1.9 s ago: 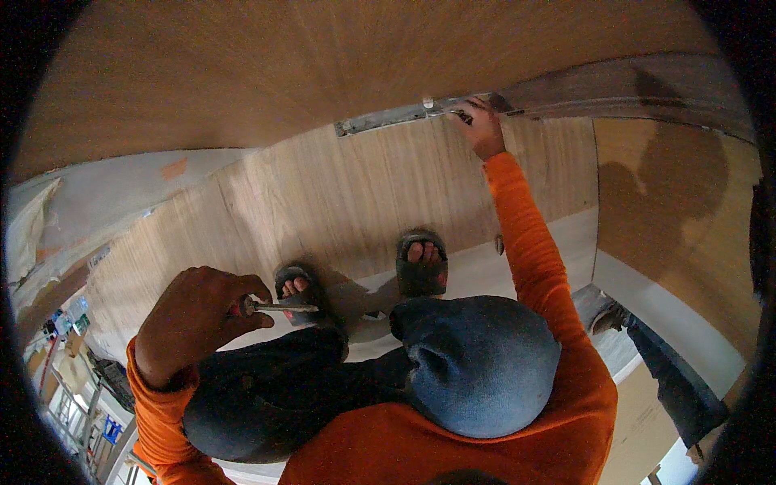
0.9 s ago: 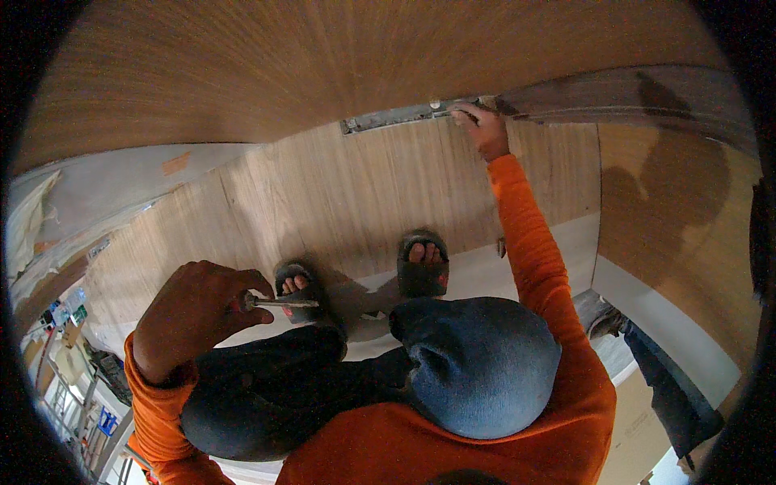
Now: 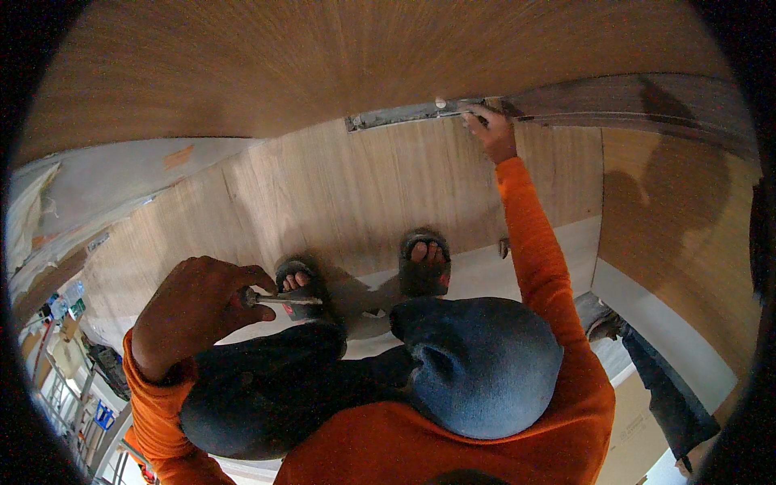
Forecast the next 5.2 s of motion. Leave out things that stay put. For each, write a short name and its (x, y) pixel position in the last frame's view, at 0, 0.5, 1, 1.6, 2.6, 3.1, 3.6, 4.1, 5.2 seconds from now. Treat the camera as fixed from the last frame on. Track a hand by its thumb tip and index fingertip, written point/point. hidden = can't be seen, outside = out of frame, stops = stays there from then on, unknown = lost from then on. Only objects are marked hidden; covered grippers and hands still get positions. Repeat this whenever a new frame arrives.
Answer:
screwdriver with stars-and-stripes handle: (255, 297) (257, 296) (265, 287) (259, 294) (257, 296) (273, 303) (173, 253) (96, 237) (126, 234)
small metal wrench: (461, 112) (452, 107) (475, 116) (465, 113) (464, 115) (461, 114) (471, 121) (479, 125) (456, 138)
left hand: (267, 317)/(262, 291) (271, 316)/(265, 290) (273, 312)/(269, 287) (270, 320)/(265, 293) (272, 318)/(265, 290) (273, 323)/(272, 300) (185, 267)/(182, 259) (84, 221)/(82, 212) (108, 222)/(114, 215)
right hand: (466, 116)/(463, 110) (451, 116)/(448, 107) (473, 117)/(471, 110) (459, 115)/(454, 112) (472, 117)/(469, 115) (455, 118)/(456, 109) (465, 121)/(464, 113) (476, 127)/(474, 122) (455, 130)/(448, 125)

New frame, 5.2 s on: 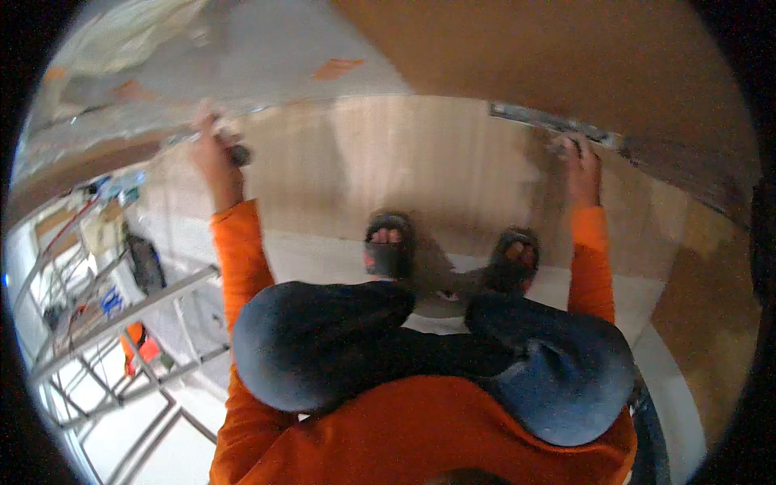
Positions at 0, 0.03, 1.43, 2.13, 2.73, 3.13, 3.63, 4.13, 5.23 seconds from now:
screwdriver with stars-and-stripes handle: (222, 142) (218, 148) (305, 123) (303, 132) (298, 150) (296, 142) (296, 131) (301, 147) (358, 200)
small metal wrench: (563, 147) (555, 143) (543, 192) (546, 185) (559, 168) (572, 156) (583, 147) (579, 141) (576, 138)
left hand: (206, 125)/(213, 121) (203, 122)/(215, 123) (263, 118)/(289, 109) (260, 124)/(284, 108) (259, 137)/(290, 117) (260, 124)/(295, 111) (260, 117)/(296, 107) (267, 124)/(297, 112) (345, 164)/(366, 160)
right hand: (564, 139)/(558, 133) (561, 138)/(552, 133) (548, 182)/(547, 180) (554, 176)/(552, 177) (571, 165)/(564, 162) (579, 159)/(576, 152) (575, 147)/(578, 140) stops

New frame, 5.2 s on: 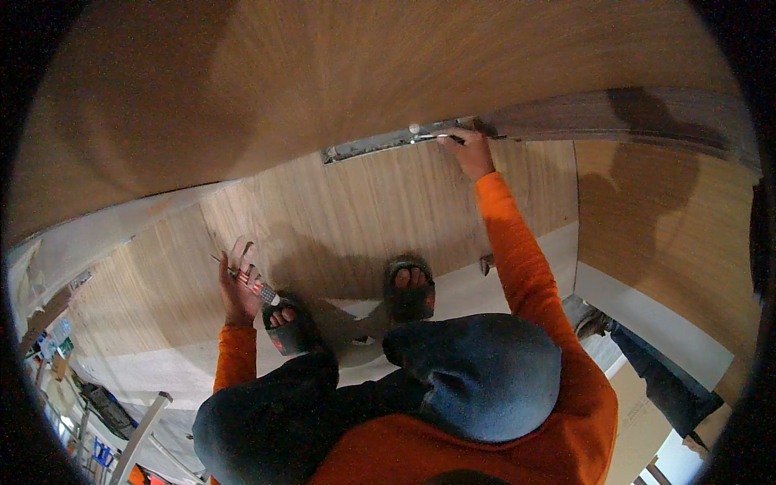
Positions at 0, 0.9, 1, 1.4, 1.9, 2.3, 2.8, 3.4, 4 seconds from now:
small metal wrench: (436, 137) (437, 142) (438, 142) (443, 138) (419, 136) stops
right hand: (441, 140)/(438, 133) (436, 146)/(433, 140) (437, 144)/(435, 138) (436, 141)/(433, 136) (412, 143)/(423, 137) (409, 138)/(423, 135) (409, 140)/(425, 142) stops

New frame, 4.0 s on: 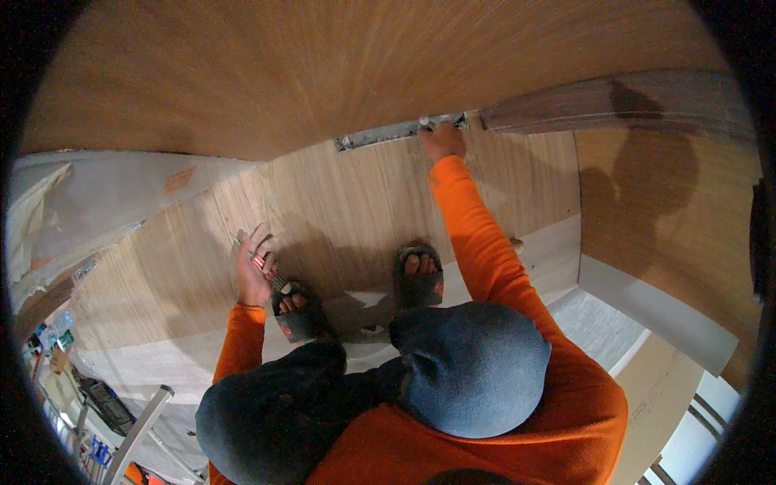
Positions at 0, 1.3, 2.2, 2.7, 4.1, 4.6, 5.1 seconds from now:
small metal wrench: (428, 126) (451, 125) (430, 133) (437, 131) (428, 129) (444, 129) (439, 132)
right hand: (416, 133)/(437, 134) (440, 128)/(446, 123) (426, 137)/(424, 128) (436, 136)/(437, 128) (426, 139)/(423, 132) (444, 132)/(441, 127) (432, 137)/(429, 132)

